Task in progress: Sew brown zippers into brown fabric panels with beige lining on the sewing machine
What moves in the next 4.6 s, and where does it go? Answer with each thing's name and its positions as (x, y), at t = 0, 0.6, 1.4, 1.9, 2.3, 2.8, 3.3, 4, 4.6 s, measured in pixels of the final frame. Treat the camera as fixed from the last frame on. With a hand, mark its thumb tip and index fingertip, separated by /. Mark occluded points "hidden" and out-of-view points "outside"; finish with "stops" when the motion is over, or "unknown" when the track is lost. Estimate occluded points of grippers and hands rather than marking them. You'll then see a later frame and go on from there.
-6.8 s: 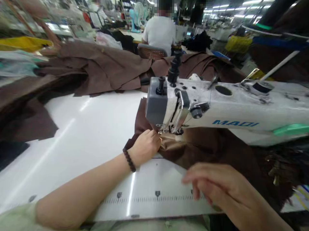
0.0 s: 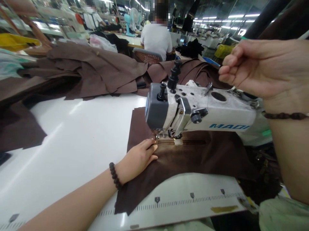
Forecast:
brown fabric panel with zipper: (181, 154) (183, 149) (189, 151) stops
left hand: (157, 155)/(158, 148) (158, 154)/(159, 147) (160, 154)/(159, 145) (159, 157)/(160, 144) (159, 158)/(161, 143) (159, 157)/(160, 143) (159, 157)/(161, 142) (159, 154)/(161, 143) (159, 151)/(158, 146)
right hand: (235, 48)/(217, 57) (170, 167)/(160, 157) (164, 153)/(160, 140) (164, 153)/(159, 140) (164, 153)/(160, 141) (163, 153)/(159, 141) (163, 153)/(159, 140) (163, 150)/(159, 138) (163, 149)/(160, 138)

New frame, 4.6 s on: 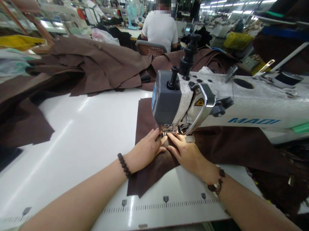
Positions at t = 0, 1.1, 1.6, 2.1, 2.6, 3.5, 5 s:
brown fabric panel with zipper: (198, 146) (183, 184) (176, 184) (175, 181) (176, 189) (184, 206) (198, 217)
left hand: (166, 148)/(165, 142) (156, 141)/(160, 138) (163, 158)/(167, 147) (163, 159)/(168, 149) (159, 159)/(163, 150) outside/(160, 215) outside
right hand: (171, 145)/(167, 134) (180, 155)/(172, 150) (175, 156)/(168, 143) (175, 156)/(168, 144) (178, 161)/(161, 156) (183, 163)/(174, 171) outside/(202, 224)

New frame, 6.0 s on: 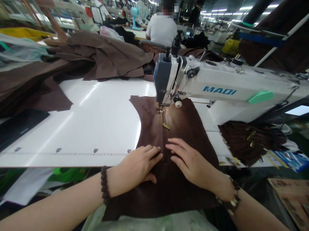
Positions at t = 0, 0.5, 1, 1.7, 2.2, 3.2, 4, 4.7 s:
brown fabric panel with zipper: (166, 154) (167, 149) (168, 146) (166, 139) (166, 130) (165, 120) (164, 118) (169, 124)
left hand: (156, 181)/(161, 155) (163, 168)/(165, 157) (161, 165)/(166, 154) (160, 145)/(163, 137) (159, 137)/(163, 128) (159, 121)/(162, 118) (158, 116)/(159, 118) (153, 112)/(155, 113)
right hand: (173, 155)/(165, 145) (167, 136)/(163, 127) (167, 133)/(163, 124) (164, 118)/(162, 111) (166, 119)/(165, 111) (164, 113)/(162, 114) (164, 112)/(161, 111) (169, 121)/(172, 116)

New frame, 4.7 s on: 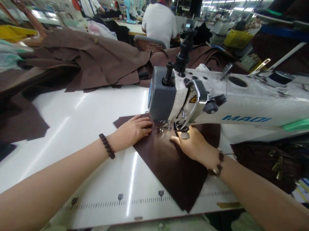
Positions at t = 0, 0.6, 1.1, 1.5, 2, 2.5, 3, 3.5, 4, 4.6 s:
brown fabric panel with zipper: (173, 149) (180, 160) (179, 160) (179, 161) (180, 161) (180, 162) (180, 161) (180, 157) (178, 157) (175, 173)
left hand: (152, 135)/(154, 134) (164, 154)/(159, 139) (165, 153)/(161, 138) (163, 155)/(159, 138) (164, 155)/(158, 138) (165, 155)/(158, 136) (164, 153)/(159, 136) (164, 149)/(158, 136) (164, 151)/(158, 136) (156, 177)/(155, 152)
right hand: (173, 144)/(176, 136) (169, 145)/(164, 132) (170, 144)/(164, 133) (169, 145)/(165, 132) (169, 144)/(163, 133) (169, 144)/(163, 132) (168, 143)/(163, 132) (168, 141)/(164, 132) (168, 141)/(163, 132) (175, 170)/(172, 152)

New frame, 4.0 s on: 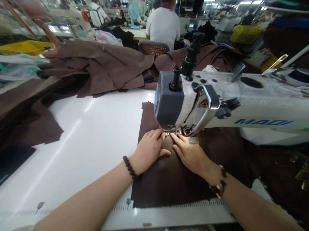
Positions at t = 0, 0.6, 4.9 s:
brown fabric panel with zipper: (186, 162) (183, 179) hidden
left hand: (171, 155)/(165, 139) (163, 182)/(162, 156) unknown
right hand: (174, 145)/(169, 135) (183, 176)/(180, 156) outside

